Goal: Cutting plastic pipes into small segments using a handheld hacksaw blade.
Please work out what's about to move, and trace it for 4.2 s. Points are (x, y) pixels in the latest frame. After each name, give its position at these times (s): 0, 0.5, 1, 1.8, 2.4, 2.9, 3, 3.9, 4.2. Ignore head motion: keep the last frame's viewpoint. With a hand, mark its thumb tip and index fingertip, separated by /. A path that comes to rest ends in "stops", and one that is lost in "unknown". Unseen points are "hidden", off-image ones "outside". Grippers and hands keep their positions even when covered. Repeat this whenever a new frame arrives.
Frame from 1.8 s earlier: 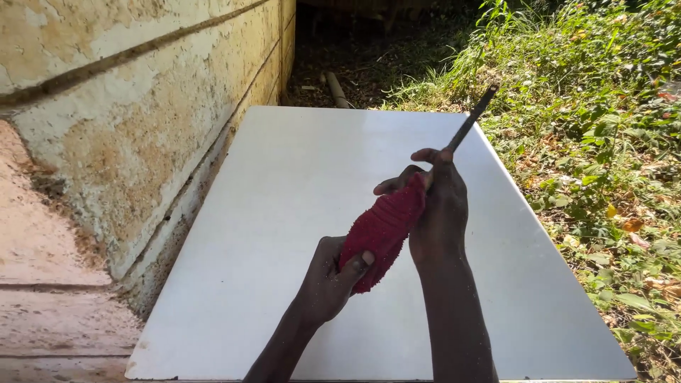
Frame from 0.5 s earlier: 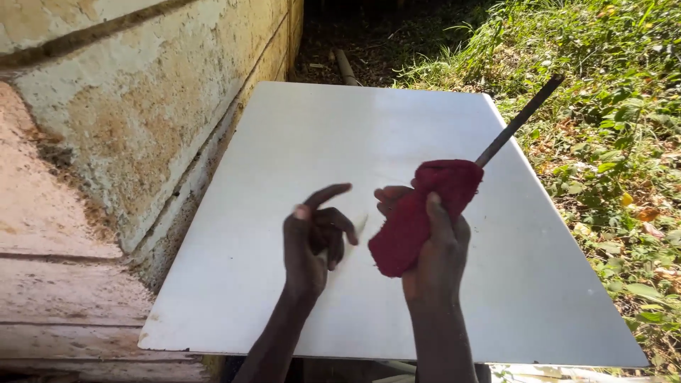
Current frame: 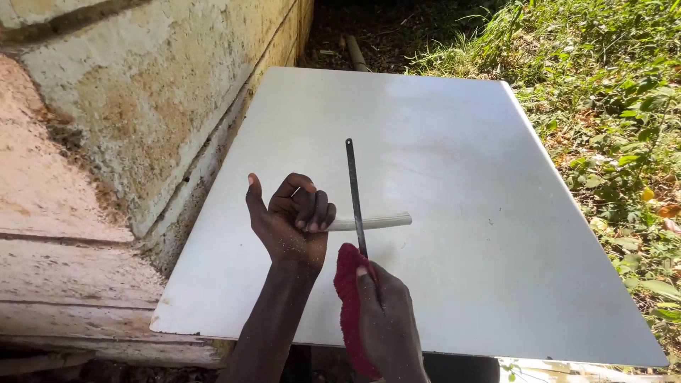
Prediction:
metal hacksaw blade: (356, 211) (353, 208) (357, 214) (414, 138) (380, 137) (349, 137) (355, 144) (371, 143) (373, 152)
red cloth: (350, 303) (352, 304) (356, 304) (416, 259) (404, 253) (387, 238) (387, 236) (394, 257) (392, 264)
left hand: (256, 174)/(310, 195) (270, 180)/(327, 201) (282, 186)/(329, 211) (430, 217)/(419, 221) (405, 198)/(415, 208) (383, 187)/(380, 209) (386, 191)/(392, 201) (390, 200)/(392, 217) (375, 198)/(389, 214)
right hand: (362, 267)/(348, 294) (363, 256)/(364, 301) (371, 261)/(369, 287) (437, 208)/(437, 243) (430, 204)/(420, 223) (378, 267)/(396, 197) (381, 270)/(399, 198) (395, 230)/(381, 224) (388, 227)/(373, 234)

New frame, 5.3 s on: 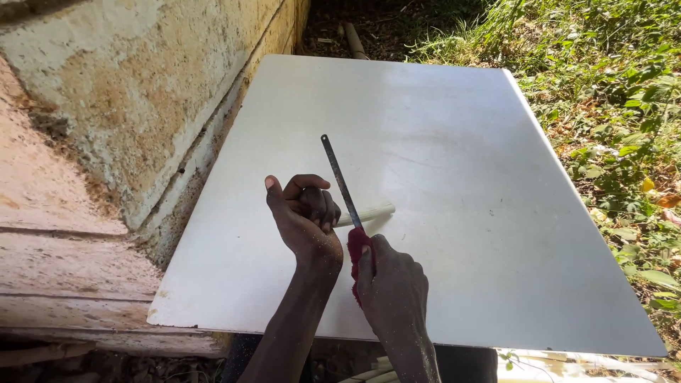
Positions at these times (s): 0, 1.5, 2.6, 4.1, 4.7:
metal hacksaw blade: (346, 194) (404, 143) (357, 150) (426, 125) (381, 119)
red cloth: (356, 255) (413, 234) (395, 240) (433, 224) (406, 225)
short white plastic pipe: (358, 216) (383, 237) (372, 247) (395, 251) (393, 243)
left hand: (269, 178)/(327, 194) (398, 200)/(386, 204) (379, 188)/(381, 202) (419, 180)/(404, 199) (420, 177)/(403, 193)
right hand: (369, 249)/(370, 266) (408, 227)/(436, 202) (414, 220)/(408, 244) (463, 201)/(447, 219) (434, 188)/(414, 187)

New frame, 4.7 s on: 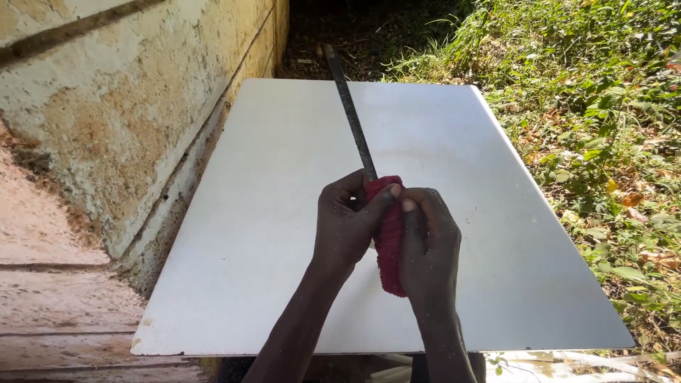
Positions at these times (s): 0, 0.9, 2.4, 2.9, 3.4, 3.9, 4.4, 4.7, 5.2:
metal hacksaw blade: (359, 136) (372, 144) (377, 186) (361, 191) (386, 163) (385, 145) (375, 139) (365, 127) (360, 133)
red cloth: (388, 234) (398, 227) (388, 279) (368, 278) (386, 260) (402, 243) (396, 233) (388, 209) (402, 212)
short white plastic pipe: (377, 251) (374, 241) (354, 224) (357, 223) (368, 240) (383, 256) hidden hidden hidden
left hand: (398, 189)/(384, 204) (396, 195)/(393, 202) (288, 159)/(332, 168) (297, 173)/(339, 189) (370, 188)/(374, 183) (391, 192)/(401, 187) (388, 185)/(396, 206) (379, 171)/(377, 201) (382, 173)/(381, 185)
right hand: (410, 198)/(393, 198) (390, 221)/(389, 221) (387, 246)/(383, 260) (364, 246)/(365, 241) (386, 228)/(392, 214) (422, 193)/(400, 189) (441, 176)/(426, 193) (381, 213)/(399, 176) (384, 209)/(393, 190)

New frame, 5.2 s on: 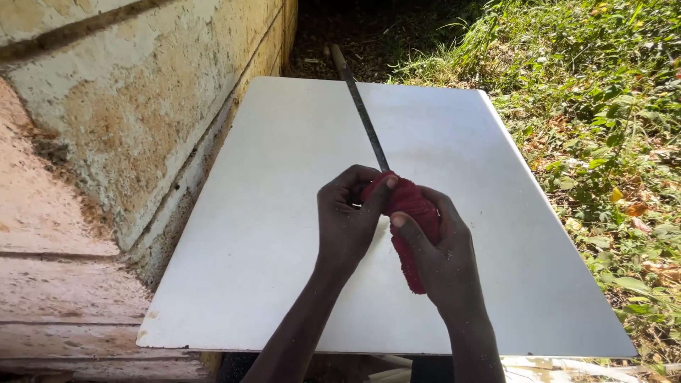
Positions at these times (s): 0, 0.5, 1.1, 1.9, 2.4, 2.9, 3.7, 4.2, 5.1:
metal hacksaw blade: (372, 136) (362, 151) (391, 135) (368, 153) (382, 146) (393, 145) (392, 203) (369, 208) (374, 216)
red cloth: (412, 216) (402, 228) (394, 243) (406, 237) (416, 218) (404, 234) (393, 298) (381, 288) (368, 271)
short white plastic pipe: hidden (378, 229) (383, 244) (392, 266) (392, 265) (382, 257) (369, 229) (378, 226) (376, 227)
left hand: (394, 177)/(391, 188) (367, 174)/(365, 191) (391, 190)/(382, 207) (398, 197)/(403, 204) (414, 192)/(406, 205) (406, 198)/(406, 200) (305, 179)/(349, 194) (315, 186)/(365, 206) (308, 173)/(356, 198)
right hand: (395, 213)/(403, 194) (419, 218)/(414, 191) (404, 218)/(394, 186) (411, 221)/(420, 207) (413, 225)/(429, 191) (395, 215)/(401, 241) (398, 275)/(396, 290) (388, 274)/(380, 258) (382, 257)/(375, 275)

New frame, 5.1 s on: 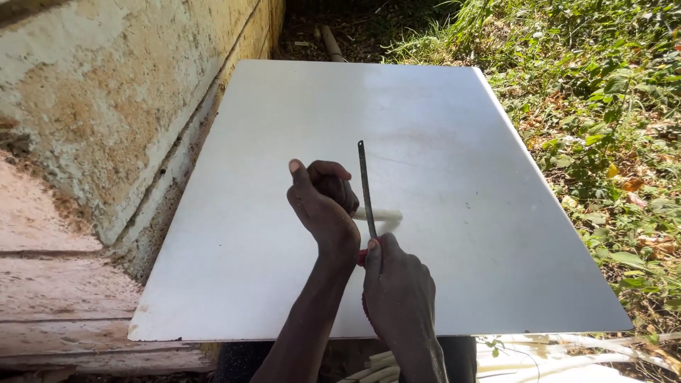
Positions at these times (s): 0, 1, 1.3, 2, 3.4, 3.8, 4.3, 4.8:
metal hacksaw blade: (367, 202) (356, 194) (391, 182) (381, 179) (391, 201) (390, 200) (384, 182) (379, 190)
red cloth: (363, 259) (374, 279) (404, 270) (396, 206) hidden hidden hidden hidden
short white plastic pipe: (368, 214) (348, 214) (379, 194) (394, 192) (388, 190) (391, 192) (396, 201) (383, 188)
left hand: (294, 161)/(347, 184) (344, 235)/(345, 226) (368, 210)/(369, 204) (378, 201)/(379, 205) (378, 196)/(361, 205) (375, 200)/(376, 206) (382, 204)/(381, 209) (372, 191)/(371, 196)
right hand: (377, 244)/(371, 263) (375, 219)/(372, 241) (410, 211)/(410, 228) (398, 208)/(403, 216) (408, 237)/(413, 252) (407, 231)/(413, 248) (390, 210)/(396, 224) (396, 221)/(401, 236)

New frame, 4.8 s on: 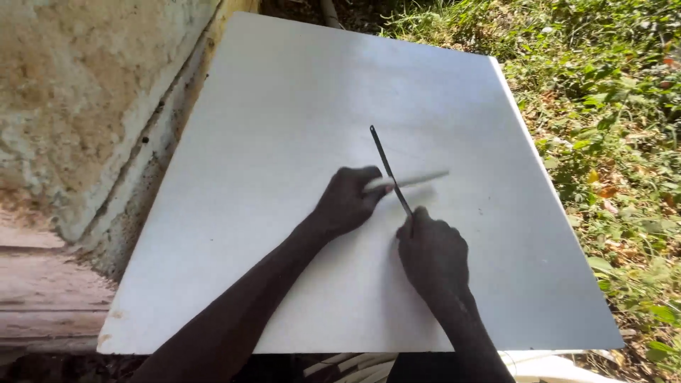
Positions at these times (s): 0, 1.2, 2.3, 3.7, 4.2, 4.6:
metal hacksaw blade: (395, 183) (382, 155) (374, 165) (384, 160) (377, 169) (378, 172)
short white plastic pipe: (400, 181) (403, 182) (379, 157) (404, 178) (390, 165) (394, 176)
left hand: (388, 184)/(384, 188) (391, 173)/(383, 192) (365, 164)/(355, 169) (389, 176)/(380, 179) (371, 166)/(363, 169) (378, 176)/(370, 178)
right hand: (412, 220)/(413, 235) (396, 196)/(395, 211) (397, 202)/(402, 208) (397, 198)/(399, 215) (395, 206)/(395, 221) (397, 206)/(400, 218)

